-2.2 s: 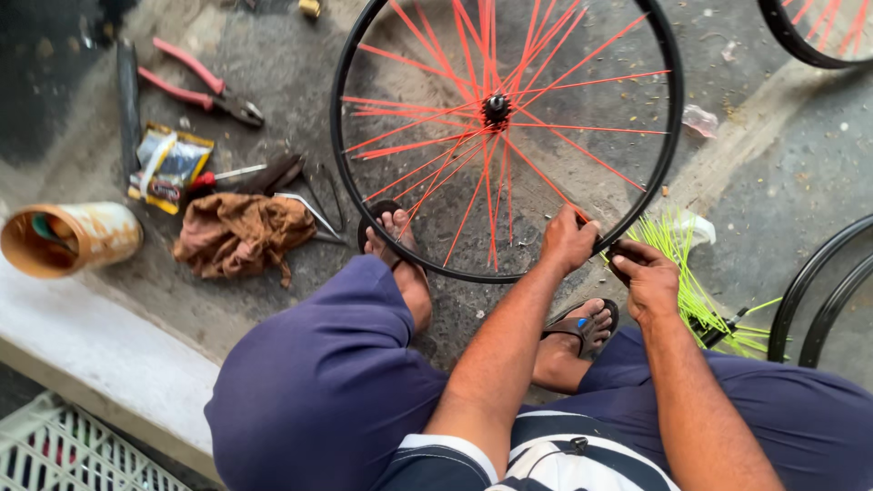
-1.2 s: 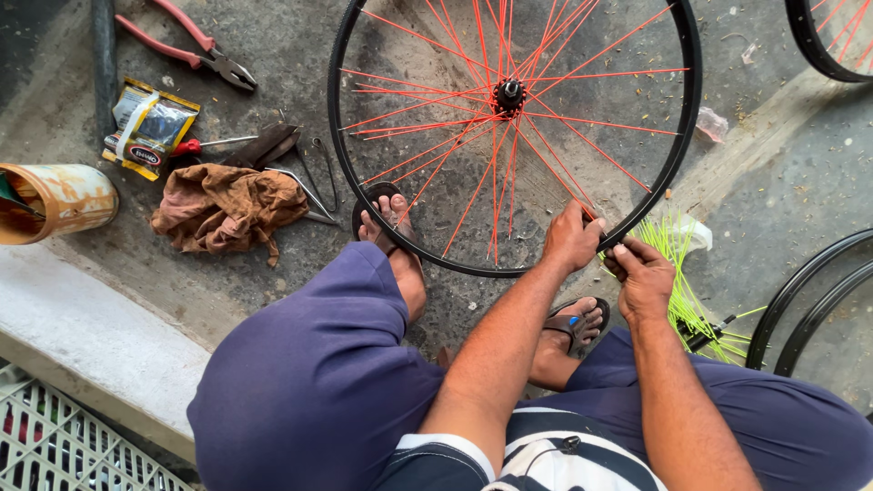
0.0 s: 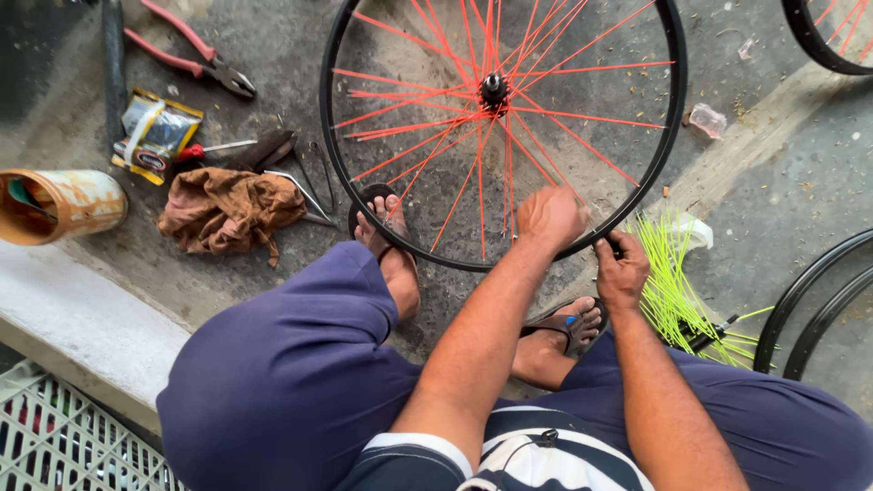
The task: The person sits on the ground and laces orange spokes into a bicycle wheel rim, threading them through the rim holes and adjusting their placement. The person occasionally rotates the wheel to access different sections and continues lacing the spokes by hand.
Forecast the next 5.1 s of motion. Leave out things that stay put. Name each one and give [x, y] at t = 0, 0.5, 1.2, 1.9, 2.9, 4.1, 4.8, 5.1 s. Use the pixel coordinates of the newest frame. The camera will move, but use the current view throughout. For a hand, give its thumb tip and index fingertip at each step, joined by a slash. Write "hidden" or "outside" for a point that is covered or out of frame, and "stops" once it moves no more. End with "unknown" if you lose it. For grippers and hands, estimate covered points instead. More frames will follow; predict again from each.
left hand: [588, 214]/[568, 204] [579, 233]/[591, 221] [586, 229]/[597, 209] [586, 224]/[599, 208] [580, 223]/[603, 205] [554, 194]/[509, 174] [552, 220]/[541, 221] [545, 243]/[540, 229]
right hand: [600, 239]/[607, 233] [584, 238]/[591, 233] [580, 238]/[591, 232] [578, 239]/[592, 233] [544, 244]/[546, 243] [572, 253]/[566, 249] [584, 263]/[582, 256] [588, 255]/[587, 246]

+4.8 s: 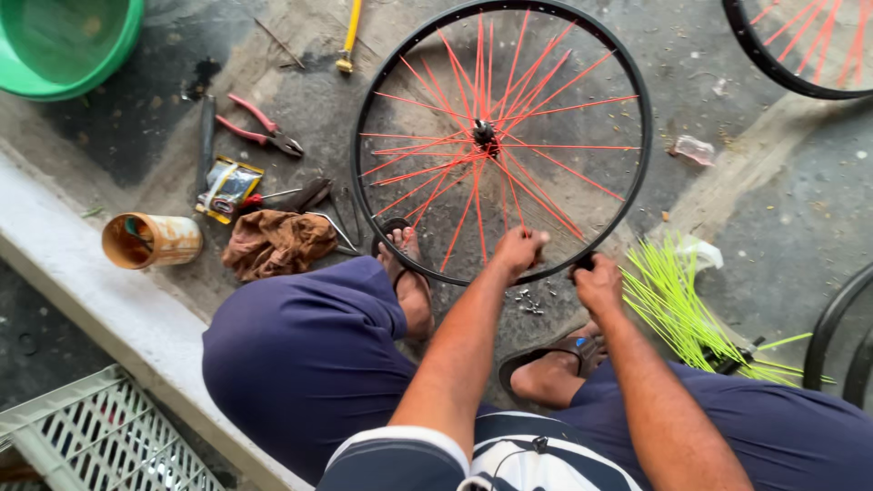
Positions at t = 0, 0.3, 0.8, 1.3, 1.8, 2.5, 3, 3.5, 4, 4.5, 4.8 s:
left hand: [548, 233]/[541, 236] [542, 252]/[537, 241] [563, 228]/[555, 223] [565, 225]/[559, 224] [566, 218]/[560, 221] [560, 202]/[557, 217] [559, 197]/[557, 214] [558, 195]/[555, 218] [556, 196]/[557, 215] [525, 186]/[555, 207] [528, 184]/[554, 205]
right hand: [578, 266]/[577, 261] [579, 258]/[579, 252] [577, 250]/[586, 242] [577, 254]/[590, 247] [578, 250]/[584, 245] [578, 248]/[583, 244] [582, 247]/[586, 242] [580, 247]/[585, 243] [578, 249]/[583, 244] [572, 249]/[579, 240] [569, 247]/[581, 239]

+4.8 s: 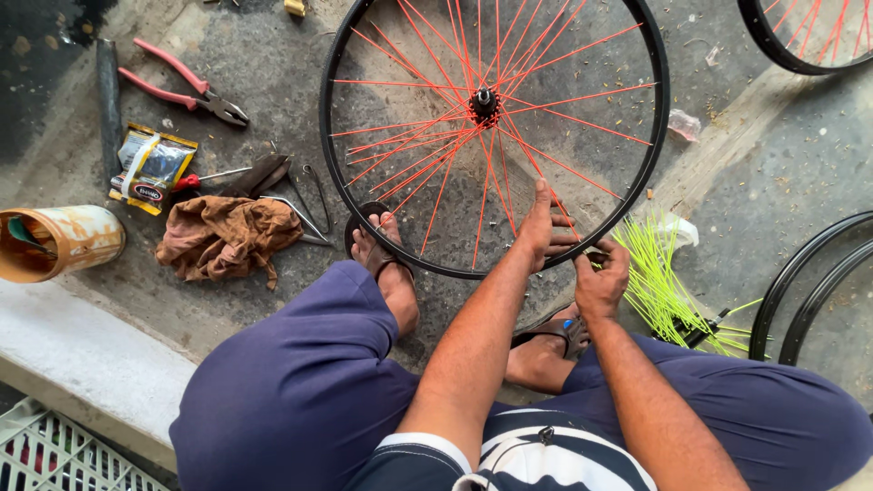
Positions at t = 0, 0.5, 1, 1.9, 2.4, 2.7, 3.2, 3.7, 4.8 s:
black bicycle wheel with orange spokes: [488, 105] [484, 109] [487, 105] [600, 147] [764, 323] [783, 322] [788, 305] [825, 314] [616, 66]
left hand: [538, 181]/[558, 198] [538, 184]/[556, 200] [541, 183]/[558, 198] [705, 159]/[684, 154] outside outside/[859, 148] outside outside [576, 183]/[566, 169]
right hand: [581, 253]/[595, 244] [580, 255]/[590, 244] [580, 252]/[590, 243] [716, 289]/[746, 279] [718, 305]/[742, 298] [617, 289]/[638, 256] [607, 242]/[595, 232] [570, 236]/[604, 178] [553, 189]/[565, 189]

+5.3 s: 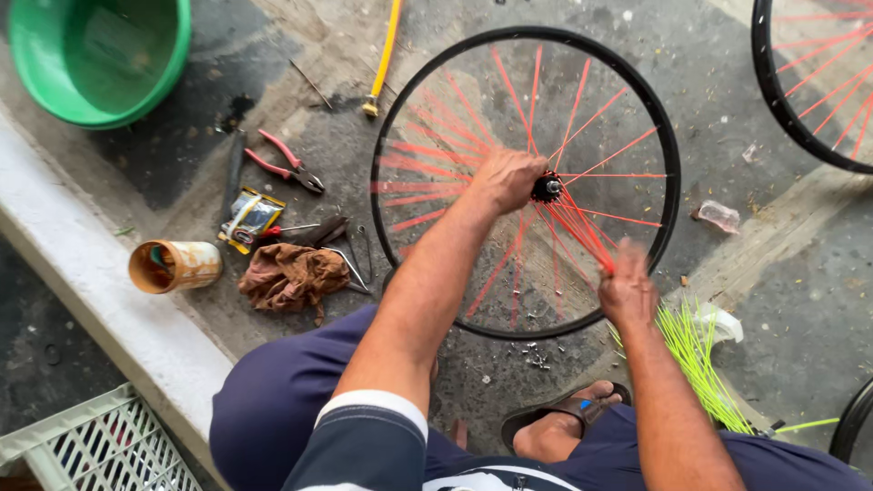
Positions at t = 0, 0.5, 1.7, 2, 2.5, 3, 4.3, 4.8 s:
black bicycle wheel with orange spokes: [532, 183] [549, 169] [544, 181] [548, 182] [544, 178] [543, 177] [544, 185] [561, 188]
left hand: [535, 174]/[535, 175] [545, 160]/[545, 161] [545, 229]/[528, 211] [543, 229]/[527, 207] [539, 219]/[521, 203] [518, 219]/[524, 208] [525, 188]/[512, 197] [549, 241]/[544, 251]
right hand: [604, 266]/[625, 244] [563, 277]/[568, 271] [552, 217]/[559, 208] [546, 227]/[548, 226] [561, 221]/[568, 200] [569, 192]/[570, 193] [534, 276]/[526, 277] [525, 287]/[523, 283]

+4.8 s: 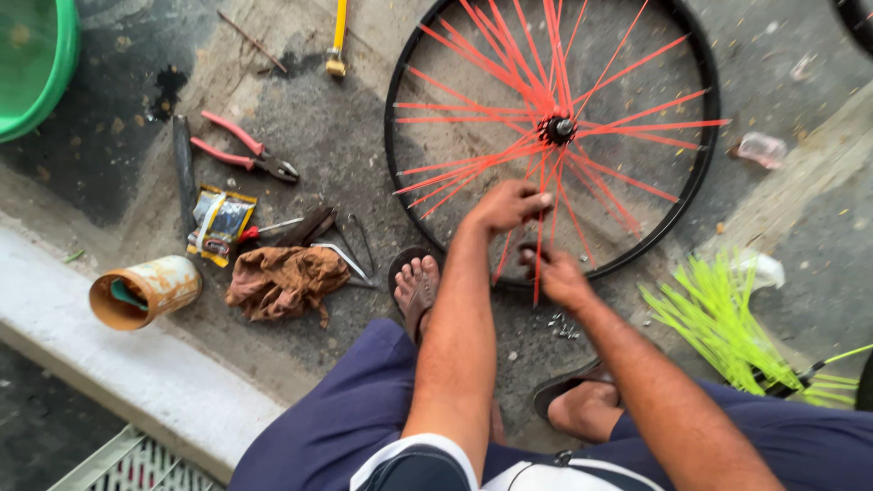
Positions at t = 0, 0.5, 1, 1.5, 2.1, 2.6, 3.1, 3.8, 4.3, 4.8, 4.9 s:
black bicycle wheel with orange spokes: [554, 127] [561, 102] [549, 104] [549, 104] [553, 110] [525, 129] [456, 152] [461, 142] stops
left hand: [550, 200]/[544, 211] [546, 189]/[534, 180] [544, 197]/[532, 187] [541, 198]/[528, 189] [544, 246]/[535, 236] [550, 285]/[537, 272] [551, 261]/[534, 253] [563, 247]/[547, 238] [564, 247]/[551, 244] [565, 250]/[554, 250] [566, 250]/[556, 250]
right hand: [527, 253]/[524, 245] [601, 239]/[617, 244] [614, 233]/[632, 236] [612, 234]/[630, 235] [635, 232]/[653, 233] [632, 232]/[646, 227] [582, 251]/[587, 247] [593, 274]/[594, 266] [586, 270]/[605, 261] stops

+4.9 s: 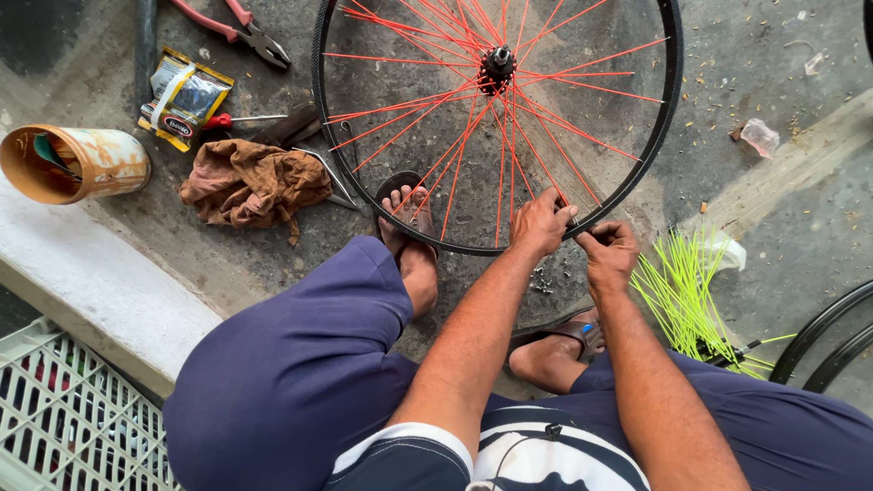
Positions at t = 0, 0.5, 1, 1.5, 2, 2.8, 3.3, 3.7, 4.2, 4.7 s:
black bicycle wheel with orange spokes: [498, 70] [502, 69] [495, 70] [494, 73] [496, 74] [500, 69] [508, 65] [501, 65] [520, 60] [513, 76]
left hand: [575, 209]/[562, 207] [578, 202]/[569, 197] [566, 214]/[571, 219] [572, 216]/[569, 219] [573, 213]/[570, 215] [567, 217]/[568, 217] [578, 205]/[576, 204] [557, 149]/[530, 124] [538, 189]/[528, 187] [541, 239]/[527, 231]
right hand: [579, 235]/[598, 231] [579, 234]/[583, 225] [574, 233]/[579, 225] [575, 234]/[578, 228] [572, 234]/[579, 226] [572, 235]/[577, 225] [549, 254]/[548, 238] [545, 252]/[546, 254] [553, 227]/[551, 215] [543, 230]/[542, 221]

